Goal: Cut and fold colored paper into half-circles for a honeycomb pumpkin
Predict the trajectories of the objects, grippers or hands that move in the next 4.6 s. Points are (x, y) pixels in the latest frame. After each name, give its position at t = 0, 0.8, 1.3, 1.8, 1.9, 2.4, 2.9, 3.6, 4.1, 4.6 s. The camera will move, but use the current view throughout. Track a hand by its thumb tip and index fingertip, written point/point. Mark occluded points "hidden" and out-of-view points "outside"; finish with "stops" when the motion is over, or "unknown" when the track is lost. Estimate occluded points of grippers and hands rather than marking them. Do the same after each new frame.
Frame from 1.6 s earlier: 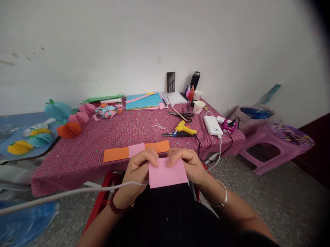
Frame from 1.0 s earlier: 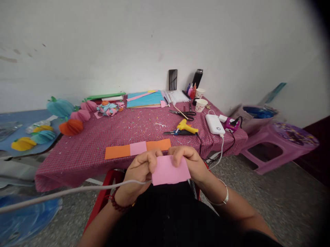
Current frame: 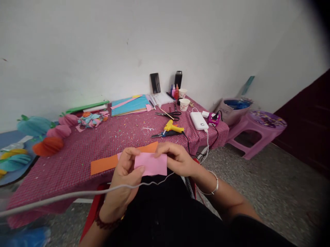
folded pink paper: (151, 165) (150, 168) (147, 176) (143, 184) (144, 180) (161, 148) (145, 149) (145, 149) (145, 147) (146, 143)
folded pink paper: (120, 156) (120, 156) (120, 156) (120, 156) (120, 156) (120, 156) (127, 157) (122, 156) (129, 162) (138, 163)
left hand: (147, 167)/(138, 157) (151, 171)/(147, 160) (169, 201)/(154, 208) (142, 185)/(130, 199) (140, 184)/(126, 198) (107, 162)/(104, 173) (127, 161)/(126, 155) (120, 156)/(123, 161) (130, 158)/(132, 167) (136, 159)/(139, 161)
right hand: (161, 157)/(157, 160) (153, 164)/(160, 171) (165, 196)/(170, 203) (181, 165)/(180, 169) (179, 169)/(173, 163) (164, 143)/(167, 148) (151, 145)/(148, 146) (150, 145)/(148, 146) (134, 173)/(133, 145) (142, 168)/(133, 147)

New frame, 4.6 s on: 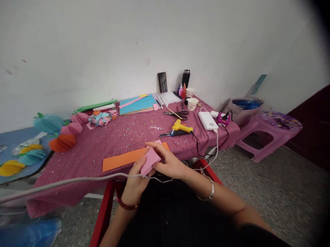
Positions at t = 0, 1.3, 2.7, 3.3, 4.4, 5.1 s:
folded pink paper: (158, 142) (158, 142) (142, 155) (133, 166) (131, 162) (138, 162)
folded pink paper: (151, 161) (146, 156) (133, 153) hidden hidden hidden
left hand: (147, 157)/(150, 159) (134, 153)/(132, 155) (137, 151)/(137, 154) (139, 167)/(134, 150) (131, 155)/(123, 149) (135, 157)/(138, 150)
right hand: (154, 166)/(145, 145) (158, 150)/(153, 146) (145, 151)/(144, 149) (138, 164)/(138, 164) (144, 154)/(139, 164) (137, 158)/(139, 160)

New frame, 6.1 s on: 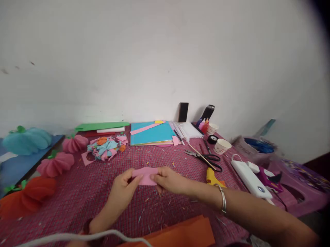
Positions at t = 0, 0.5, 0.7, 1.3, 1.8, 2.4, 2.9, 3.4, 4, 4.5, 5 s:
folded pink paper: (145, 176) (142, 178) (145, 169) (145, 128) stops
long orange paper strips: (168, 237) (168, 237) (168, 237) (168, 237) (168, 237) (163, 246) outside (168, 238) outside outside (266, 224)
left hand: (141, 175)/(141, 180) (135, 171)/(134, 188) (130, 168)/(135, 182) (141, 177)/(137, 190) (141, 175)/(140, 186) outside/(156, 225) outside/(157, 240) outside/(163, 246) outside outside outside
right hand: (151, 177)/(157, 188) (148, 172)/(150, 174) (148, 165)/(149, 167) (151, 121)/(151, 124) (178, 128)/(177, 128) (195, 243)/(182, 219) outside/(182, 224) (198, 231)/(191, 231) (256, 240)/(220, 204) (308, 227)/(269, 192) outside/(261, 211)

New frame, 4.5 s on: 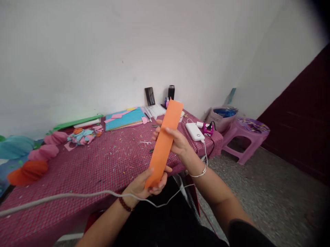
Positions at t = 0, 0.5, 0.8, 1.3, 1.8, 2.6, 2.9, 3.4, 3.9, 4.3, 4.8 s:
long orange paper strips: (165, 143) (162, 139) (165, 139) (165, 143) (164, 153) (151, 148) (142, 150) (121, 176) (118, 176) (122, 174) (118, 176)
left hand: (152, 166)/(171, 170) (159, 170)/(158, 165) (156, 171)/(155, 169) (150, 172)/(151, 173) (155, 175)/(153, 178) (121, 158)/(116, 160) (105, 159)/(101, 164) (88, 184)/(83, 194) (87, 182)/(84, 181) (100, 185)/(112, 175) (118, 188)/(114, 180)
right hand: (165, 130)/(158, 123) (179, 136)/(156, 132) (160, 150)/(153, 143) (159, 145)/(158, 141) (166, 141)/(164, 136) (190, 132)/(186, 130) (177, 140)/(176, 142) (150, 161)/(153, 164) (147, 160)/(147, 157) (141, 167)/(140, 168) (133, 175)/(124, 175)

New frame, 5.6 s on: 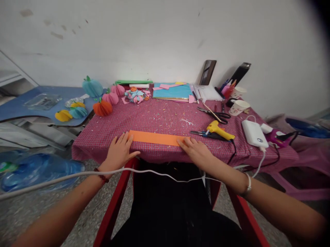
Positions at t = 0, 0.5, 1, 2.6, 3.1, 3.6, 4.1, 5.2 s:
folded pink paper: (164, 86) (164, 86) (164, 86) (166, 85) (166, 84) (167, 67) (185, 86) (208, 118)
long orange paper strips: (157, 139) (163, 139) (164, 139) (169, 105) (171, 103) (176, 87) (172, 88) (172, 88)
left hand: (138, 152)/(133, 136) (142, 142)/(143, 130) (150, 137)/(148, 139) (163, 89)/(167, 83) (168, 82)/(166, 85) (169, 64)/(168, 68) (179, 77)/(184, 81) (206, 114)/(204, 108)
right hand: (189, 148)/(179, 142) (196, 150)/(187, 144) (171, 145)/(166, 133) (190, 95)/(192, 96) (191, 93)/(192, 94) (185, 78)/(184, 77) (190, 85)/(188, 88) (220, 119)/(220, 113)

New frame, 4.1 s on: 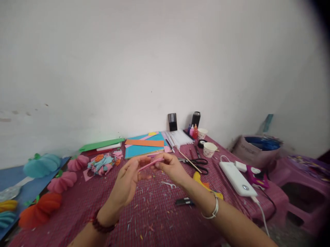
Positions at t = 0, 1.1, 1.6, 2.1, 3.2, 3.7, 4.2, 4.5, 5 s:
folded pink paper: (151, 162) hidden hidden hidden outside outside outside hidden hidden
left hand: (140, 161)/(148, 159) outside/(170, 245) outside outside outside/(155, 246) outside outside outside outside
right hand: (155, 164)/(155, 163) outside/(194, 235) outside outside outside/(202, 238) outside outside/(228, 232) outside outside

